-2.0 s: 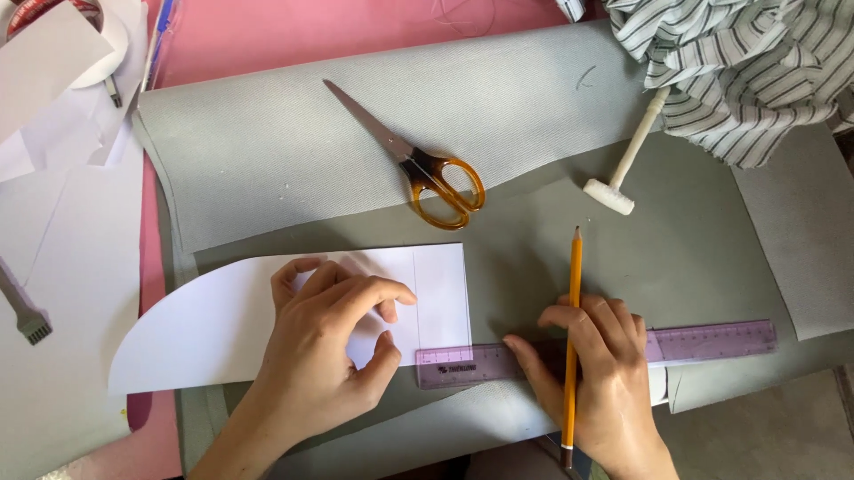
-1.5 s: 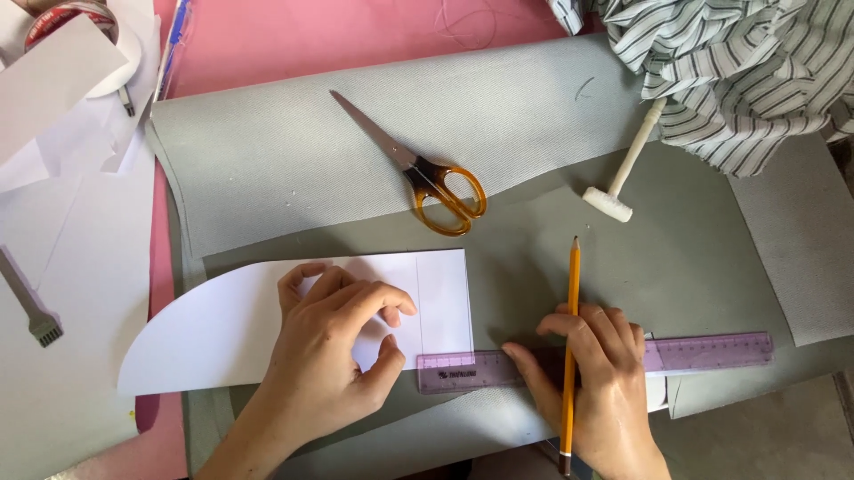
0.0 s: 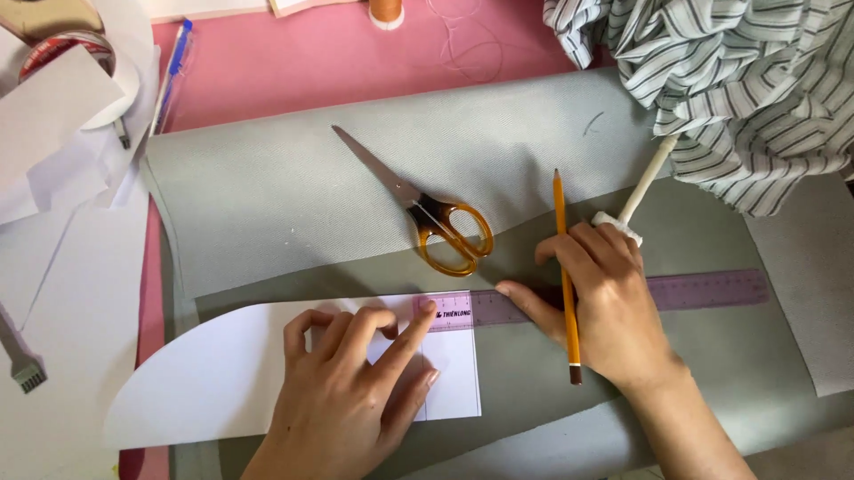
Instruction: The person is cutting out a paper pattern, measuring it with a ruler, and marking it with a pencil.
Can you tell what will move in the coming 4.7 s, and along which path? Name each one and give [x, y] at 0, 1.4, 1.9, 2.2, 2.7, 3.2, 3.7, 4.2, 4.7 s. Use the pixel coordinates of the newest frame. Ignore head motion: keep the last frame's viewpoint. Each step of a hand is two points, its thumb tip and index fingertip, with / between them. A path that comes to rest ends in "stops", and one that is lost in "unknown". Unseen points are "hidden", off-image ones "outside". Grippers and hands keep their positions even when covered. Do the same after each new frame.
left hand: [430, 366]/[429, 306] [424, 350]/[427, 294] stops

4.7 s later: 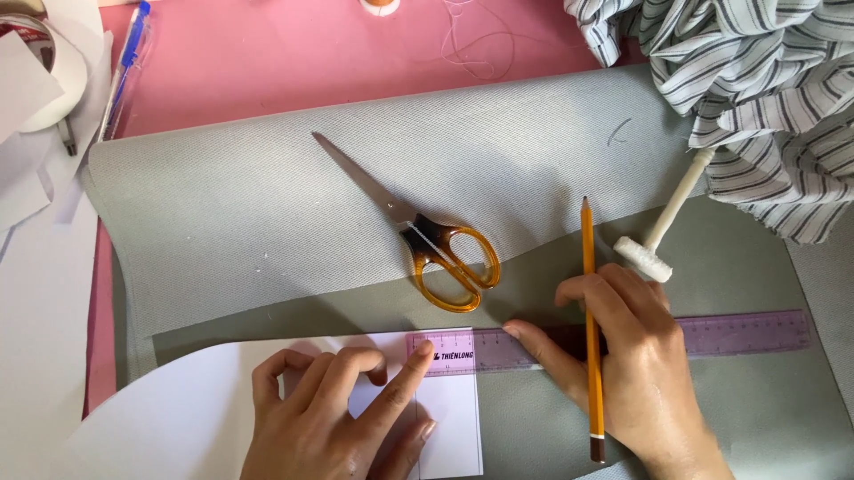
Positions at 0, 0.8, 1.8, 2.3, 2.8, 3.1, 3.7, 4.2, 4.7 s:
white paper pattern with curved end: [283, 413] [283, 413] [257, 391] [232, 420] [4, 324] outside [37, 326] [53, 329] [56, 340]
purple transparent ruler: [608, 340] [608, 339] [615, 277] [646, 314] stops
orange pencil: [591, 328] [591, 328] [560, 224] [548, 276] stops
amber-handled scissors: [418, 228] [418, 228] [418, 228] [431, 223] [424, 224] [446, 281] [342, 406] [336, 404] [332, 418]
left hand: [420, 406]/[425, 345] [424, 408]/[425, 345] [227, 450]/[171, 313] outside/[83, 440] outside outside outside outside outside
right hand: [510, 328]/[562, 309] [509, 329]/[565, 311] [599, 249]/[576, 200] [458, 289]/[450, 237] [433, 270]/[427, 211] [422, 367]/[450, 265] outside/[304, 388] outside/[305, 388] outside/[299, 401]

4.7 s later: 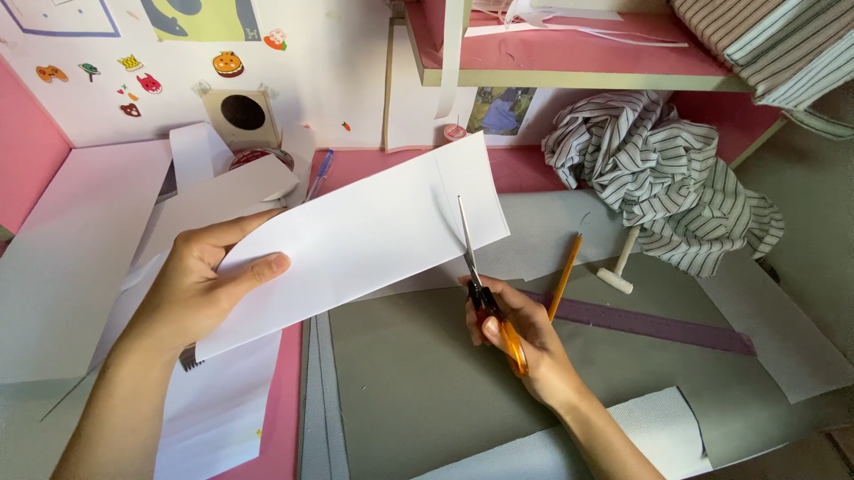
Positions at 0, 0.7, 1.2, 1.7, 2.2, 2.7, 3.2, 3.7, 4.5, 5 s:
white paper pattern with curved end: [356, 244] [353, 245] [350, 245] [348, 244] [347, 245] [349, 247] [359, 254] [355, 255] [351, 253] [364, 267]
left hand: [285, 258]/[295, 216] [284, 258]/[296, 213] [282, 257]/[289, 208] [278, 256]/[286, 207] [278, 257]/[285, 206] [284, 258]/[294, 208] [292, 267]/[307, 220] [287, 267]/[307, 227] [287, 266]/[304, 221] [299, 275]/[318, 223]
right hand: [485, 321]/[461, 282] [481, 323]/[460, 285] [476, 322]/[461, 282] [472, 324]/[460, 283] [472, 321]/[462, 283] [483, 322]/[460, 286] [492, 323]/[458, 288] [473, 324]/[462, 282] [470, 322]/[460, 281] [484, 324]/[469, 300]

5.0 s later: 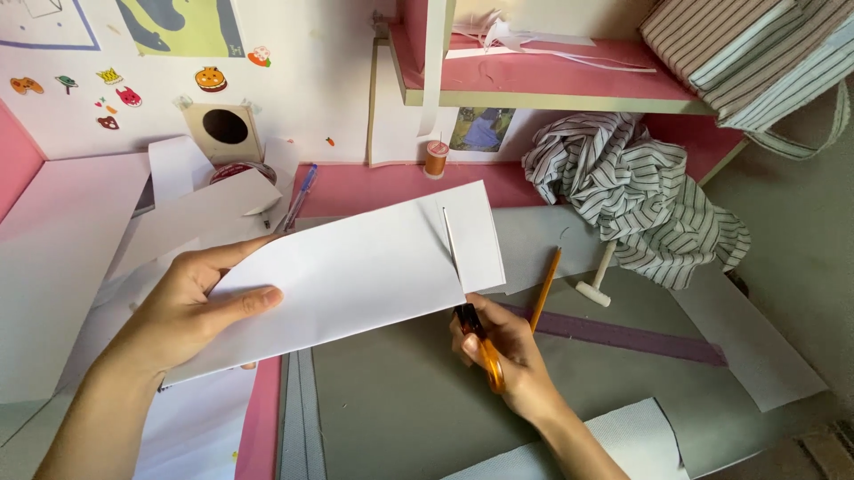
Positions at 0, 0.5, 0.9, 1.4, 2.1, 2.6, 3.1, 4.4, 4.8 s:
white paper pattern with curved end: [347, 283] [353, 288] [355, 288] [353, 288] [352, 287] [357, 287] [352, 288] [323, 268] [328, 270]
left hand: [280, 292]/[301, 239] [290, 299]/[310, 244] [291, 298]/[311, 244] [287, 299]/[305, 243] [285, 298]/[305, 243] [290, 298]/[305, 242] [288, 302]/[308, 244] [265, 283]/[264, 225] [270, 284]/[271, 230]
right hand: [466, 339]/[451, 315] [456, 332]/[455, 333] [459, 330]/[452, 326] [459, 334]/[461, 338] [462, 337]/[456, 312] [463, 330]/[452, 325] [459, 333]/[456, 334] [478, 338]/[446, 306] [478, 340]/[447, 306]

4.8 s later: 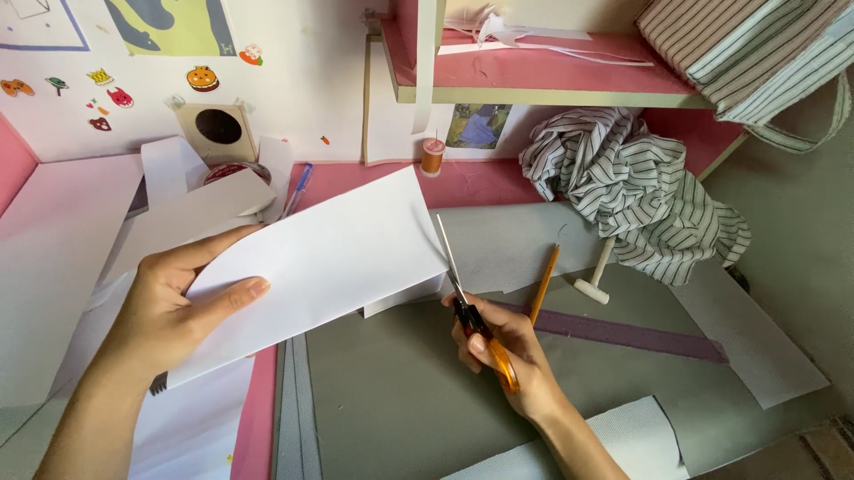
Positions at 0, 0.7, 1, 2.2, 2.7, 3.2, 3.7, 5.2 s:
right hand: [472, 340]/[441, 306] [457, 343]/[442, 305] [454, 340]/[441, 306] [453, 341]/[440, 306] [465, 343]/[443, 311] [456, 341]/[440, 308] [464, 344]/[443, 308] [451, 340]/[442, 302]

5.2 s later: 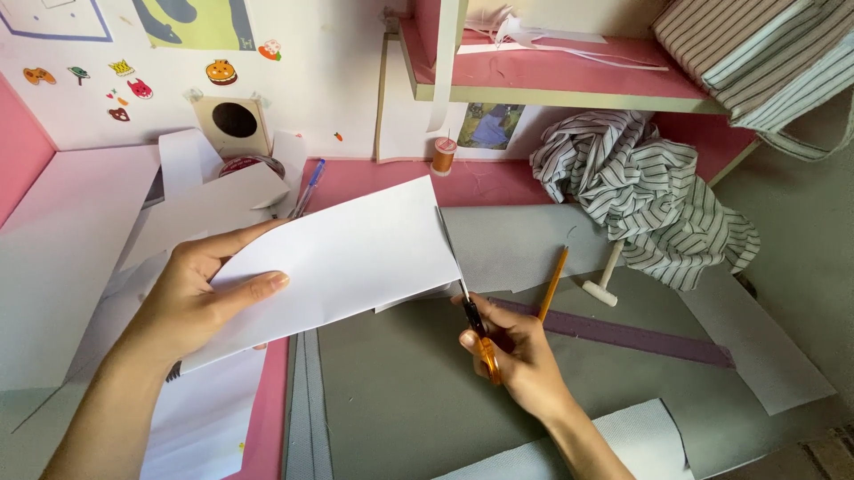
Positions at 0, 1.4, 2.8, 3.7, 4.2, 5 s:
white paper pattern with curved end: [334, 269] [339, 280] [344, 284] [350, 297] stops
left hand: [281, 279]/[289, 225] [290, 286]/[303, 229] [298, 292]/[312, 234] [306, 301]/[330, 249] stops

